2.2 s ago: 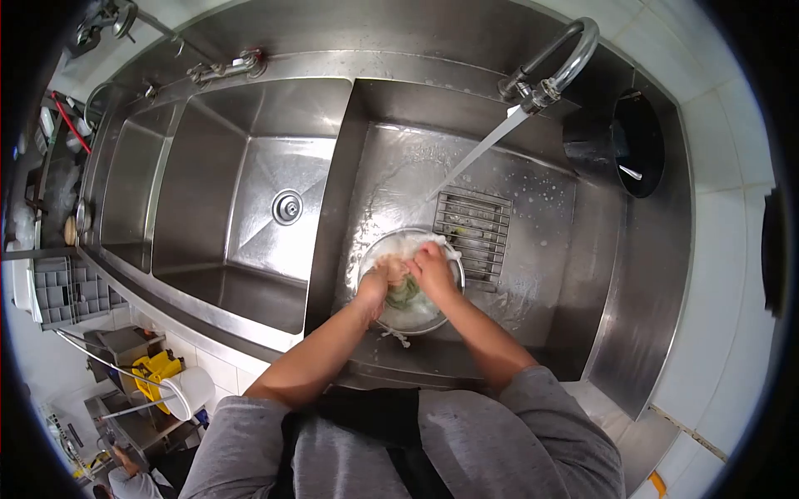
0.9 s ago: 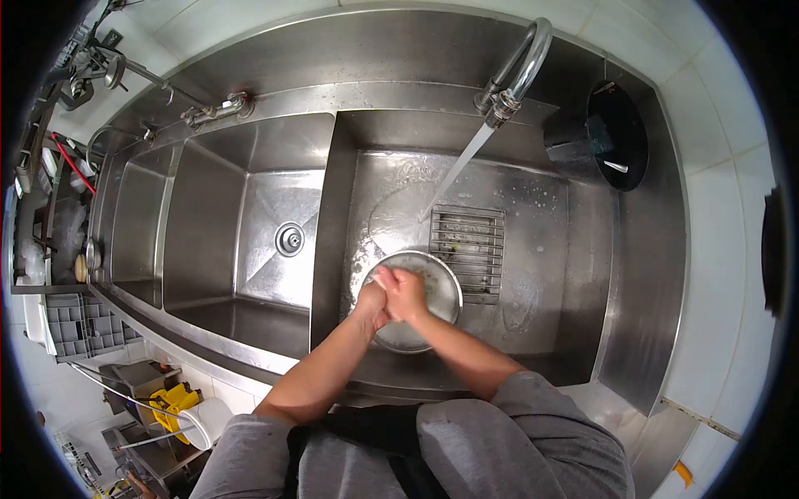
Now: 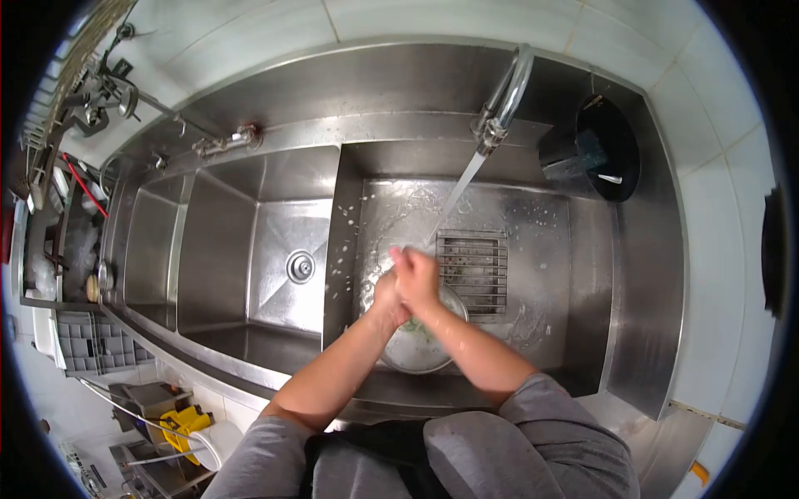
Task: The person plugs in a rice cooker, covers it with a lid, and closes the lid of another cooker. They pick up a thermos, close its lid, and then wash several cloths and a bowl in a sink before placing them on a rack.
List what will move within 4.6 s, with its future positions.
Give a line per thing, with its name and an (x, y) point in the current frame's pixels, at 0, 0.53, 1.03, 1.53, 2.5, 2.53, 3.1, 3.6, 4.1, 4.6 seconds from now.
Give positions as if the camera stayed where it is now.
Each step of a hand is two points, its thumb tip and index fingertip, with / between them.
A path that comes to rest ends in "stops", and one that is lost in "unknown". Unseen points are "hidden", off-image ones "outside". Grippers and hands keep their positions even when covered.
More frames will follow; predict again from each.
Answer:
peach-colored cloth: (401, 314) (436, 246) (454, 233) (433, 226) (433, 222) (433, 222) (438, 220) (450, 204) (450, 227) (452, 213)
left hand: (394, 254)/(421, 259) (399, 222)/(410, 224) (433, 195)/(465, 208) (400, 197)/(437, 200) (421, 197)/(443, 209) (423, 197)/(442, 210) (426, 189)/(432, 187) (450, 199)/(463, 208) (447, 178)/(459, 184) (449, 182)/(460, 198)
right hand: (402, 251)/(408, 257) (389, 239)/(387, 236) (463, 172)/(464, 187) (461, 207)/(456, 210) (420, 210)/(425, 223) (429, 217)/(438, 229) (446, 188)/(451, 197) (455, 174)/(447, 188) (453, 173)/(457, 186) (445, 176)/(449, 190)

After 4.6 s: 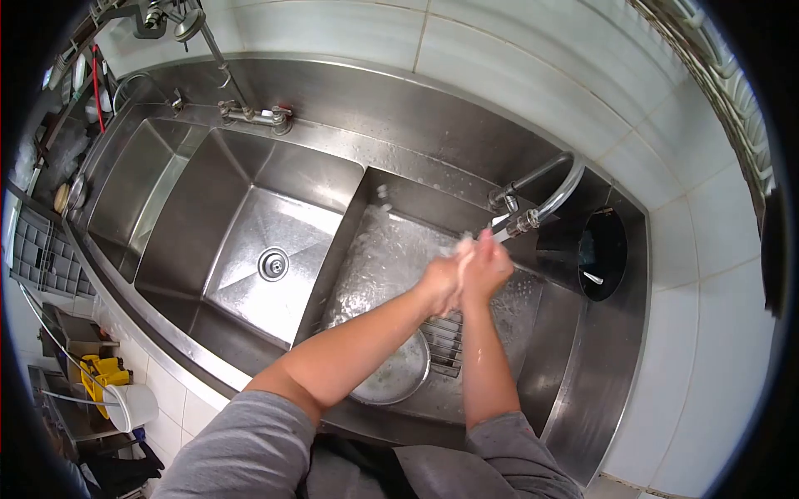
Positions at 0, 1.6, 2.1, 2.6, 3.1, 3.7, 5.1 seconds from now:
peach-colored cloth: (461, 272) hidden (448, 283) (463, 259) (458, 256) (451, 267) (470, 261)
left hand: (466, 244)/(469, 260) (436, 251)/(451, 262) (450, 250)/(460, 263) (471, 247)/(479, 241) (457, 232)/(463, 232) (438, 224)/(446, 230) (462, 213)/(478, 228)
right hand: (468, 238)/(466, 252) (435, 269)/(439, 276) (454, 239)/(450, 254) (480, 239)/(476, 242) (452, 247)/(465, 238) (468, 256)/(468, 266) (460, 251)/(466, 259)

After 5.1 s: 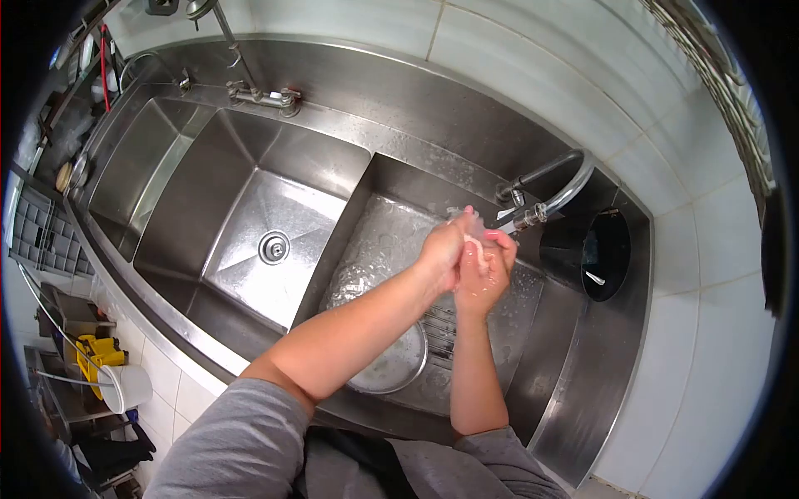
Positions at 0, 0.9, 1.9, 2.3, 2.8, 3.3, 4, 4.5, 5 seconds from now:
peach-colored cloth: (476, 252) hidden (460, 251) (475, 237) (449, 269) (455, 252) (437, 266) (468, 262) (475, 250)
left hand: (469, 203)/(485, 220) (471, 292)/(469, 293) (462, 227)/(457, 225) (450, 244)/(443, 208) (478, 231)/(470, 240) (444, 226)/(439, 215) (437, 254)/(447, 260) (431, 265)/(435, 242) (467, 254)/(469, 238)
right hand: (467, 241)/(471, 249) (454, 234)/(452, 210) (471, 258)/(471, 240) (502, 229)/(498, 223) (490, 224)/(482, 217) (483, 231)/(474, 218) (489, 254)/(487, 256) (508, 216)/(503, 224) (493, 243)/(484, 236)

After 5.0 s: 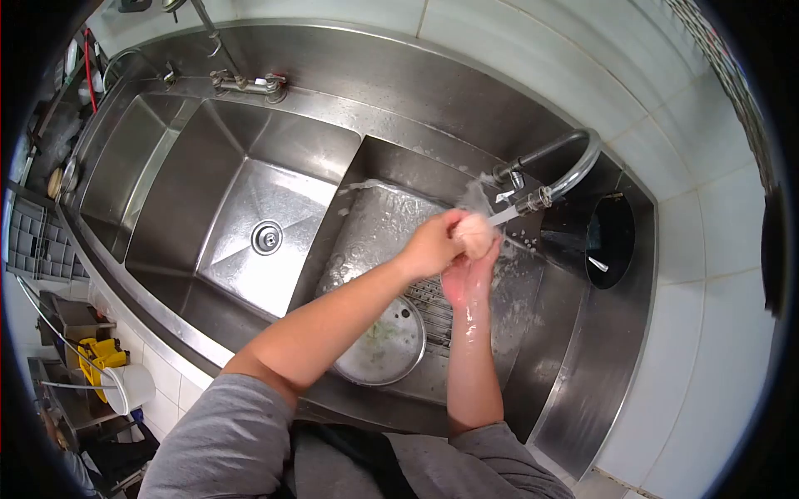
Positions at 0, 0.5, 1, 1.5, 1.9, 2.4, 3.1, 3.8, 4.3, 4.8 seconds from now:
peach-colored cloth: (473, 235) (443, 254) (470, 252) (511, 250) (561, 247) hidden hidden hidden hidden hidden
light green cloth: (378, 334) (378, 334) (378, 334) (378, 334) (378, 334) (376, 341) (368, 344) (365, 334) (359, 340) (359, 344)
left hand: (465, 240)/(467, 224) (426, 214)/(444, 226) (420, 296)/(428, 294) (396, 298)/(395, 293) (388, 335)/(391, 286) (366, 352)/(363, 341) (364, 319)/(373, 324) (358, 311)/(372, 318) (355, 316)/(367, 321) (350, 312)/(362, 319)
right hand: (493, 229)/(483, 221) (438, 236)/(445, 247) (403, 244)/(417, 202) (388, 241)/(390, 243) (676, 412)/(693, 365) (377, 338)/(396, 304) (368, 310)/(372, 320) (374, 314)/(381, 315) (365, 317)/(370, 322) (357, 314)/(362, 321)

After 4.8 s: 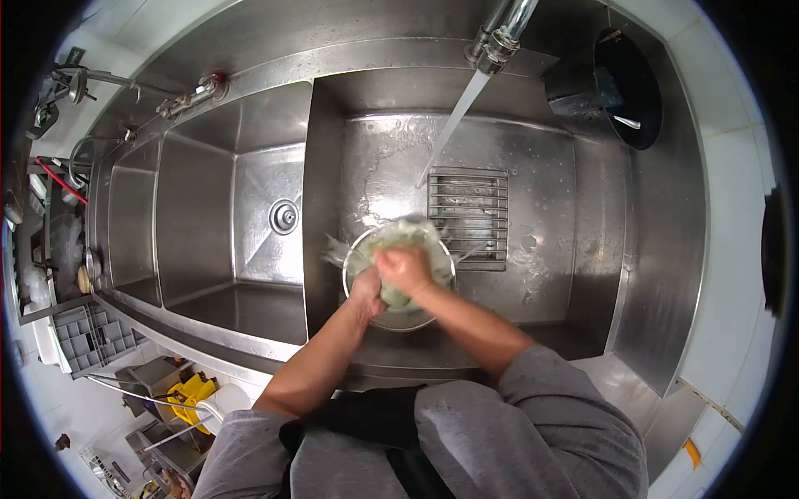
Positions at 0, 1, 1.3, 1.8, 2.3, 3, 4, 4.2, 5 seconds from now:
light green cloth: (393, 287) (423, 157) (423, 168) (445, 172) (429, 149) (436, 183) (474, 122) (469, 146) (450, 149)
left hand: (376, 257)/(393, 260) (400, 130)/(412, 147) (416, 141)/(432, 151) (455, 142)/(456, 131) (409, 137)/(425, 141) (425, 169)/(426, 164) (456, 143)/(442, 115) (464, 149)/(460, 122) (435, 110)/(433, 119)
right hand: (376, 258)/(385, 262) (438, 128)/(429, 131) (418, 143)/(427, 139) (457, 112)/(456, 108) (400, 139)/(408, 150) (454, 109)/(444, 129) (508, 93)/(505, 89) (483, 129)/(466, 128) (464, 115)/(454, 115)

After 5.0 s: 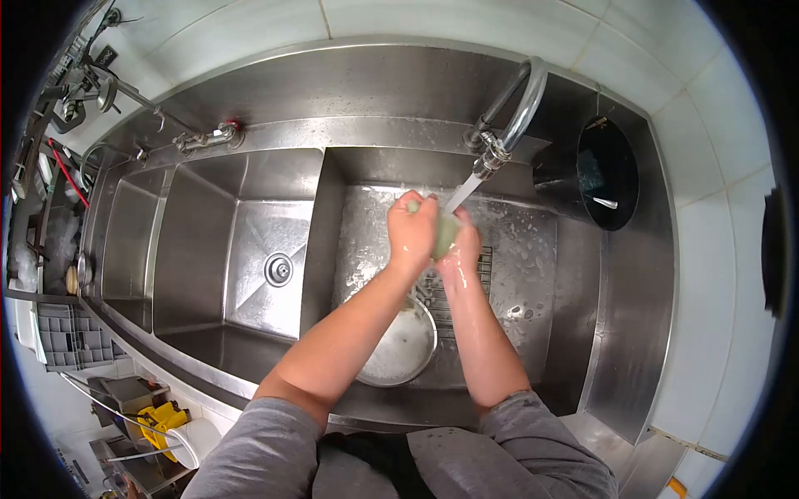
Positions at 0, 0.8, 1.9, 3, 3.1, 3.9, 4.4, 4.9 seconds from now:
light green cloth: (442, 232) (449, 200) (437, 222) (426, 221) (385, 229) (418, 240) (460, 238) (405, 244)
left hand: (432, 198)/(430, 207) (442, 175)/(440, 191) (414, 231)/(415, 209) (401, 203)/(399, 199) (409, 203)/(415, 206) (421, 249)/(419, 227) (444, 251)/(445, 227) (392, 204)/(421, 220)
right hand: (457, 202)/(449, 200) (470, 186)/(460, 188) (465, 189)/(468, 191) (445, 210)/(448, 210) (407, 215)/(411, 215) (448, 200)/(445, 202) (465, 230)/(448, 230) (398, 245)/(403, 241)

